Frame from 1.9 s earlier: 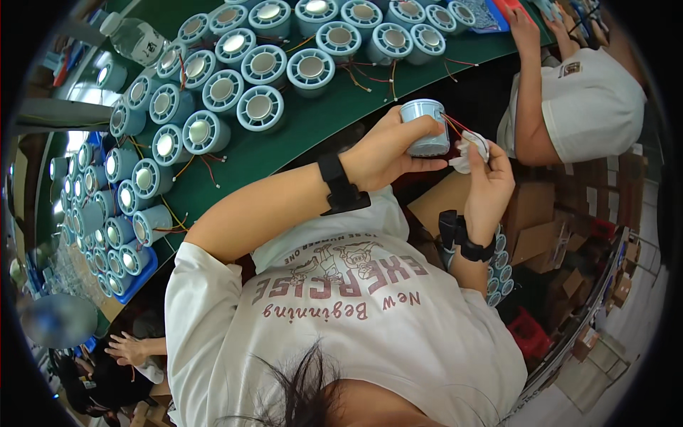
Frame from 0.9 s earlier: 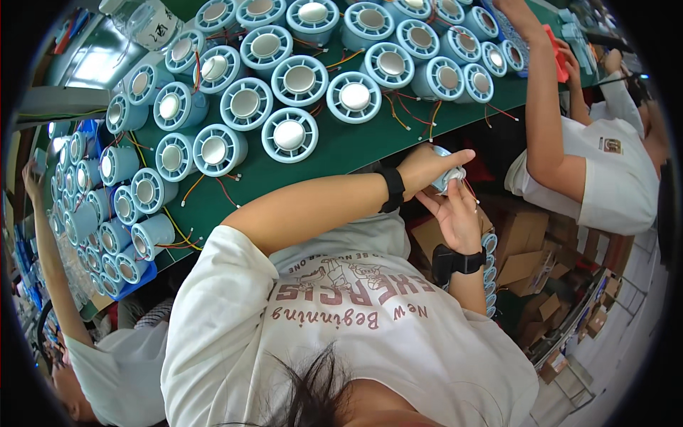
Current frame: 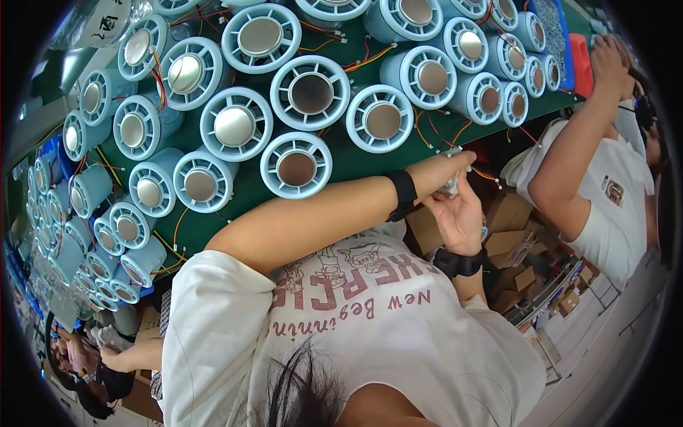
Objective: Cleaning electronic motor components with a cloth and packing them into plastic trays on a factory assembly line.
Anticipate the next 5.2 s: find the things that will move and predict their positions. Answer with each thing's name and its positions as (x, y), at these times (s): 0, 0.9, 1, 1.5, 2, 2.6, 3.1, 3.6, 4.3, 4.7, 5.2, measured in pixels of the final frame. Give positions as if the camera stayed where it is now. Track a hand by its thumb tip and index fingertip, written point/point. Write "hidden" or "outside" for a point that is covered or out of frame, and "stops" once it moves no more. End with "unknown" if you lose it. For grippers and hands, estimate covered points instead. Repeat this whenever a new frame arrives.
white cleaning cloth: (450, 185) (450, 232) (434, 241) hidden hidden hidden hidden hidden hidden (412, 341) (405, 388)
light blue motor housing: (449, 169) (424, 226) (406, 238) (350, 259) (251, 209) (260, 219) stops
clear plastic cover: hidden hidden hidden (269, 282) (210, 306) (100, 338) hidden hidden hidden hidden hidden
light blue motor housing: hidden hidden hidden hidden hidden hidden hidden hidden hidden (307, 244) (302, 257)
left hand: (475, 152)/(465, 171) (421, 235)/(423, 209) (400, 237)/(409, 215) (295, 281)/(242, 280) (246, 311)/(169, 293) (100, 328)/(92, 343) (97, 289)/(101, 306) (88, 286)/(87, 295) (178, 340)/(146, 356) (301, 298)/(229, 371) (275, 384)/(220, 281)
right hand: (466, 171)/(442, 159) (421, 242)/(430, 198) (402, 261)/(412, 203) (367, 283)/(358, 191) (288, 205)/(227, 192) (397, 201)/(359, 170) (435, 137)/(382, 75) unknown

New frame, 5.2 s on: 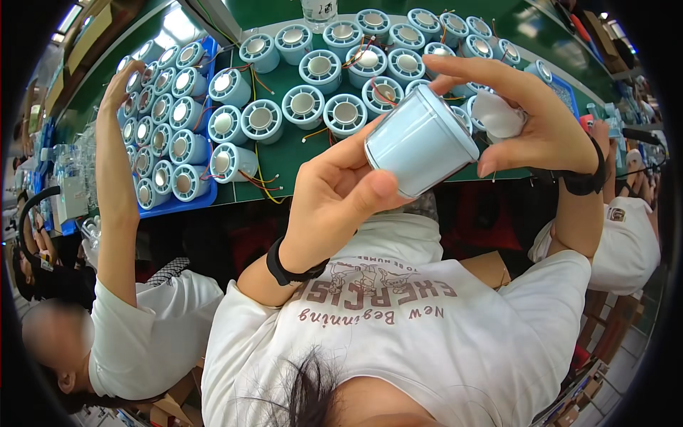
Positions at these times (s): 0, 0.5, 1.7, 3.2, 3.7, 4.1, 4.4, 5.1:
white cleaning cloth: (497, 114) (515, 93) hidden (462, 146) (553, 51) (547, 57) (544, 59) outside
light blue motor housing: (420, 142) (453, 88) hidden hidden hidden hidden hidden hidden
light blue motor housing: hidden hidden (458, 4) (395, 154) (528, 30) (528, 50) (529, 58) hidden
left hand: (393, 185)/(386, 112) (359, 144)/(409, 141) (335, 162)/(345, 144) (330, 147)/(391, 163) (320, 193)/(342, 182) (333, 205)/(340, 208) (343, 207)/(349, 211) (352, 219)/(365, 207)
right hand: (485, 176)/(430, 71) (482, 131)/(450, 49) (467, 9)/outside (432, 191)/(381, 96) (533, 48)/(537, 13) (526, 55)/(533, 47) (532, 54)/(542, 48) (505, 13)/outside

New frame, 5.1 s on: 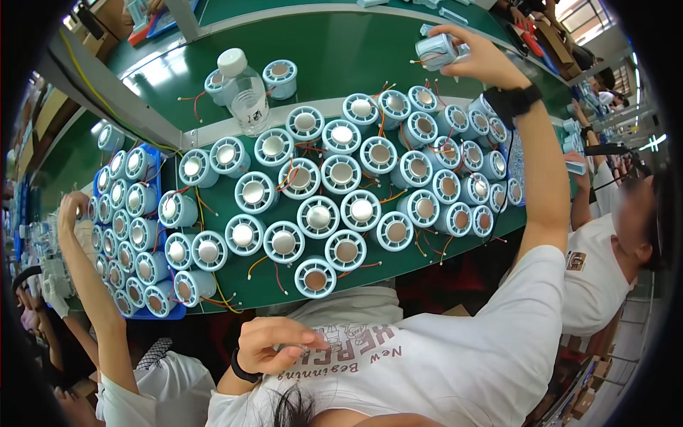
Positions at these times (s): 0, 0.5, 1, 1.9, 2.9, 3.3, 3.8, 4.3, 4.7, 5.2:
white cleaning cloth: (462, 51) (398, 270) (417, 263) hidden hidden (453, 128) (421, 291) (431, 308) (455, 285) (479, 260)
light blue motor housing: (435, 51) (342, 273) (316, 307) (466, 84) hidden hidden hidden hidden hidden hidden
light blue motor housing: (280, 79) (280, 79) (280, 79) (280, 79) (408, 74) (373, 211) (331, 333) (375, 327) (423, 249) (422, 248)
left hand: (300, 344)/(309, 336) (339, 300)/(305, 273) (279, 319)/(312, 275) (247, 310)/(260, 284) (249, 296)/(259, 275) (296, 314)/(284, 284) (338, 338)/(309, 280) (335, 327)/(356, 302) (342, 321)/(354, 297) (346, 321)/(355, 300)
right hand: (448, 73)/(430, 35) (368, 308)/(335, 223) (388, 294)/(334, 229) (467, 95)/(463, 65) (420, 76)/(394, 53) (426, 164)/(396, 95) (393, 320)/(366, 246) (406, 329)/(385, 278) (419, 265)/(431, 223) (445, 260)/(458, 213)

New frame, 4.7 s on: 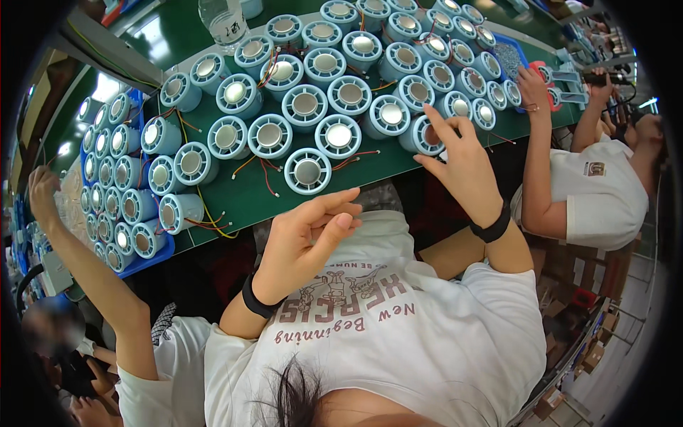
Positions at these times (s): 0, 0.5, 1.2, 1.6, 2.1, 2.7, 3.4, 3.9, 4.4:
white cleaning cloth: (467, 160) (488, 139) (461, 45) outside (389, 119) outside hidden hidden hidden
light blue motor housing: hidden hidden outside (372, 5) (321, 141) outside (423, 9) hidden hidden
light blue motor housing: (173, 24) (173, 24) (173, 24) (173, 24) (173, 24) (173, 24) (173, 24) outside outside
left hand: (343, 216)/(354, 190) (348, 220)/(357, 197) (265, 230)/(279, 201) (303, 203)/(290, 149) (304, 214)/(259, 143) (241, 197)/(279, 162) (248, 170)/(266, 146) (253, 177)/(265, 151) (304, 208)/(295, 157)
right hand: (424, 163)/(429, 112) (451, 143)/(456, 89) outside (392, 13)/outside (323, 98)/(305, 88) (398, 15)/outside (429, 6)/outside outside outside

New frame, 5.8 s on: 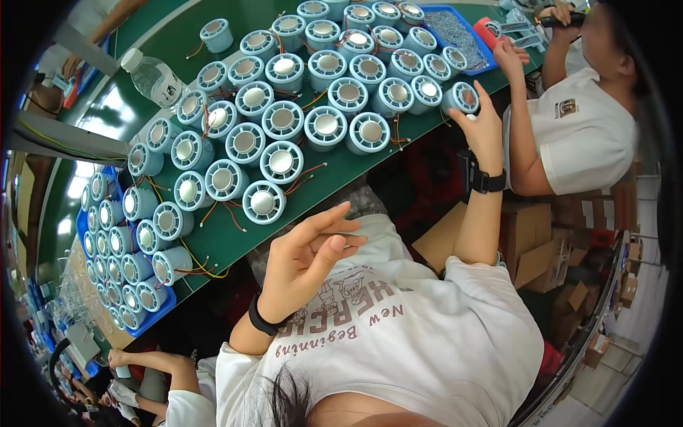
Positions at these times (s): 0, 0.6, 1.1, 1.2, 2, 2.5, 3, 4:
white cleaning cloth: hidden hidden (457, 70) (451, 71) (391, 81) (339, 96) (360, 156) hidden
light blue motor housing: (461, 98) (450, 84) stops
light blue motor housing: (217, 35) (217, 35) (217, 35) (217, 35) outside (272, 160) (291, 197) (473, 80)
left hand: (340, 241)/(345, 205) (335, 233)/(340, 202) (322, 243)/(330, 211) (306, 252)/(313, 222) (251, 258)/(251, 223) (306, 203)/(229, 155) (233, 201)/(305, 179) (278, 227)/(317, 206)
right hand: (452, 107)/(476, 82) (441, 100)/(461, 75) (433, 40)/(428, 12) (346, 14)/outside outside (296, 150)/(281, 109) (347, 218)/(290, 139) (473, 93)/(473, 68)

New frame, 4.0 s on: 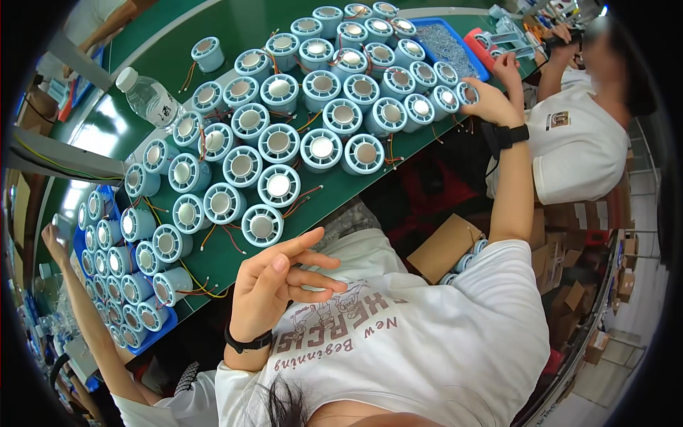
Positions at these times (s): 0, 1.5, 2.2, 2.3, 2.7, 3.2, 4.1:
white cleaning cloth: hidden hidden (324, 209) (326, 227) (327, 264) (359, 251) (340, 208)
light blue motor housing: (465, 95) hidden hidden hidden (447, 107) stops
light blue motor housing: (207, 53) (271, 27) (258, 246) (265, 256) (276, 284) (313, 265) (319, 185)
left hand: (280, 253)/(316, 230) (210, 289)/(223, 278) (289, 269)/(239, 252) (296, 274)/(245, 254) (258, 307)/(259, 246) (268, 273)/(300, 237) (275, 256)/(281, 233)
right hand: (465, 108)/(465, 83) (293, 28)/(267, 11) (296, 244)/(267, 179) (297, 264)/(281, 206) (315, 286)/(288, 208) (337, 288)/(308, 224) (311, 208)/(332, 164)

